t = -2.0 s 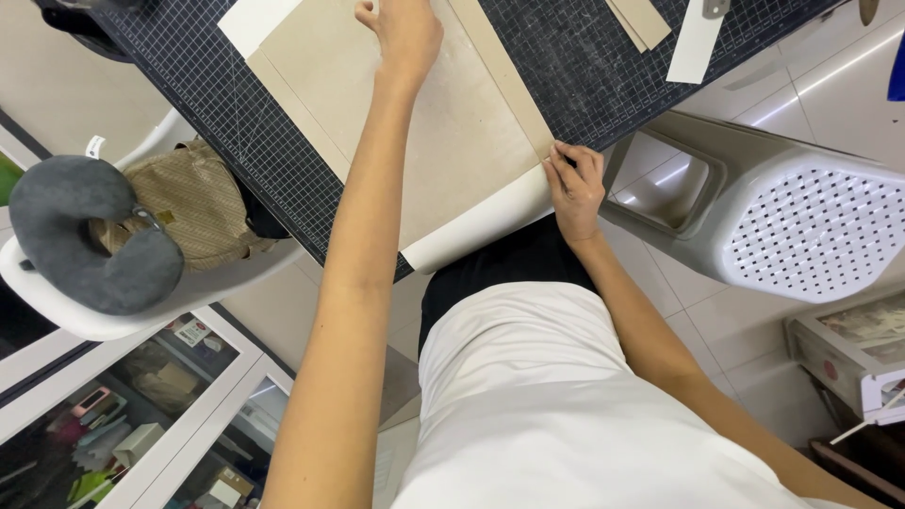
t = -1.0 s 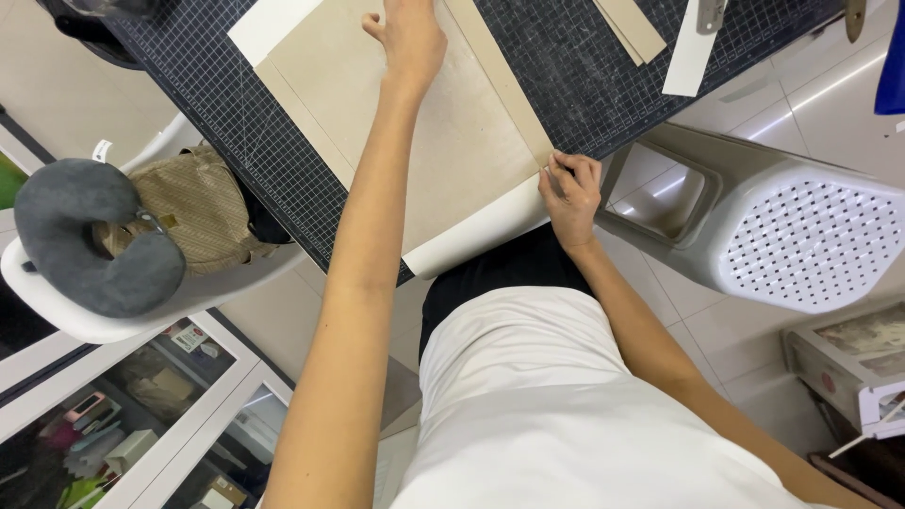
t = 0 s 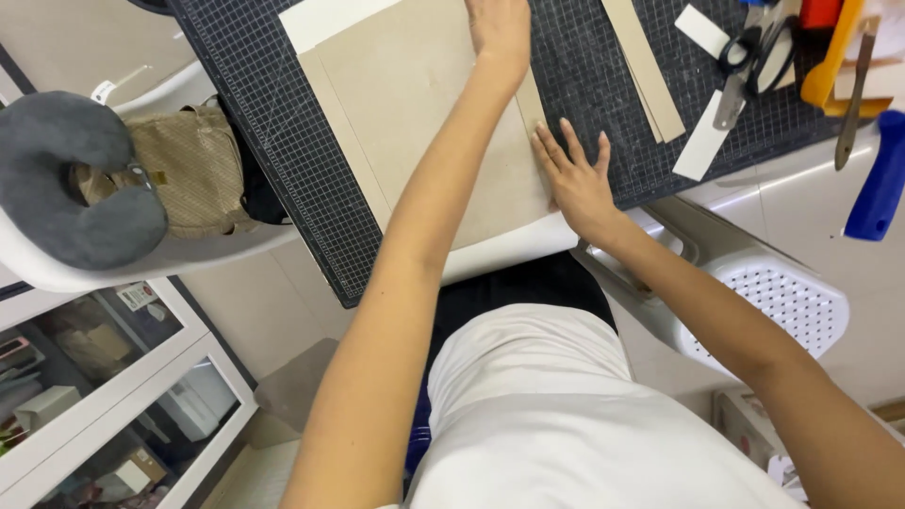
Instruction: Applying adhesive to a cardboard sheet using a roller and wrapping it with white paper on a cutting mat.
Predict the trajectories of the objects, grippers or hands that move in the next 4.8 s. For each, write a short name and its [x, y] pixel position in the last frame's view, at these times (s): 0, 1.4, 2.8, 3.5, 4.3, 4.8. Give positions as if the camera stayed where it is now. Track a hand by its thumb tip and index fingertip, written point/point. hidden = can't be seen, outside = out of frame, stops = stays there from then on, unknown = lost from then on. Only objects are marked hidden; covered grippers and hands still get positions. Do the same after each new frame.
large beige cardboard sheet: [431, 120] [424, 136] [439, 124] [443, 124] [448, 137] [450, 137]
right hand: [557, 203]/[534, 136] [429, 279]/[449, 256] [517, 217]/[489, 239] stops

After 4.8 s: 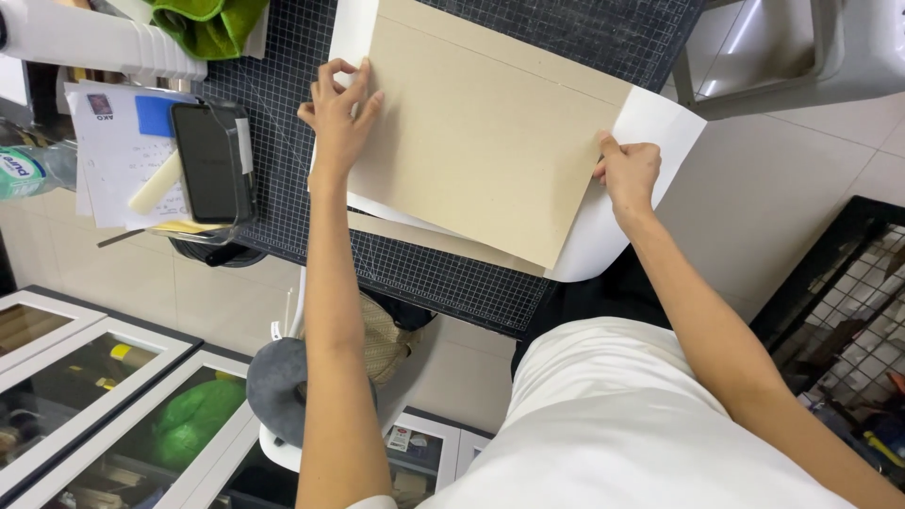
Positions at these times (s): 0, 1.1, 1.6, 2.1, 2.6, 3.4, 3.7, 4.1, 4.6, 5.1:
large beige cardboard sheet: [484, 139] [461, 136] stops
narrow beige cardboard strip: [441, 242] [441, 242] [441, 242] [441, 242] [441, 242] [441, 242] [441, 242] [437, 235] [433, 234] [431, 273]
left hand: [381, 95]/[373, 66] [446, 69]/[388, 43] [442, 64]/[411, 28] [495, 59]/[450, 26] [440, 56]/[397, 47] [512, 169]/[459, 168] [499, 170]/[451, 173] [450, 223]/[422, 253] [440, 229]/[408, 252] [428, 280]/[420, 290]
right hand: [604, 135]/[596, 175] [425, 30]/[414, 6] [433, 47]/[436, 17] [556, 84]/[559, 53] [570, 83]/[558, 63] [405, 162]/[377, 131] [353, 207]/[324, 187] unknown

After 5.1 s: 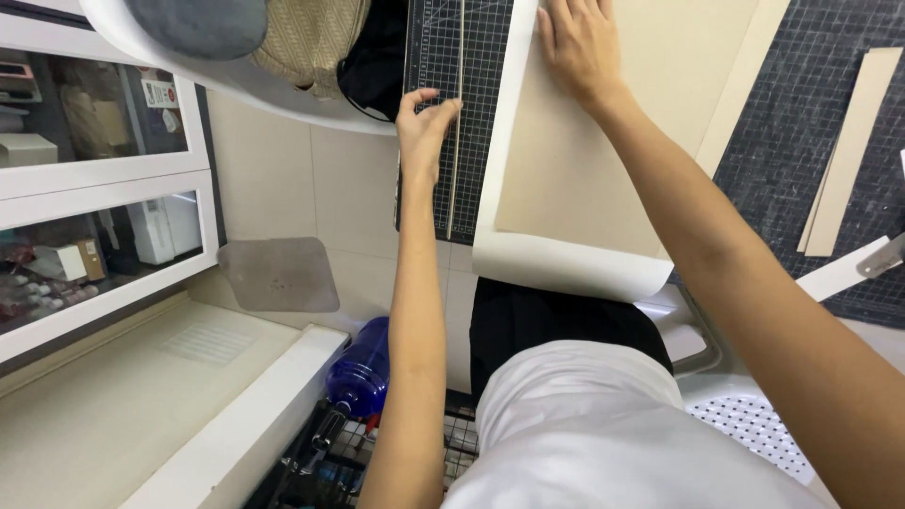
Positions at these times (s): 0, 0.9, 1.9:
narrow beige cardboard strip: [457, 102] [505, 77] [507, 83]
left hand: [457, 102]/[437, 93] [507, 96]/[491, 73] [511, 100]/[496, 72]

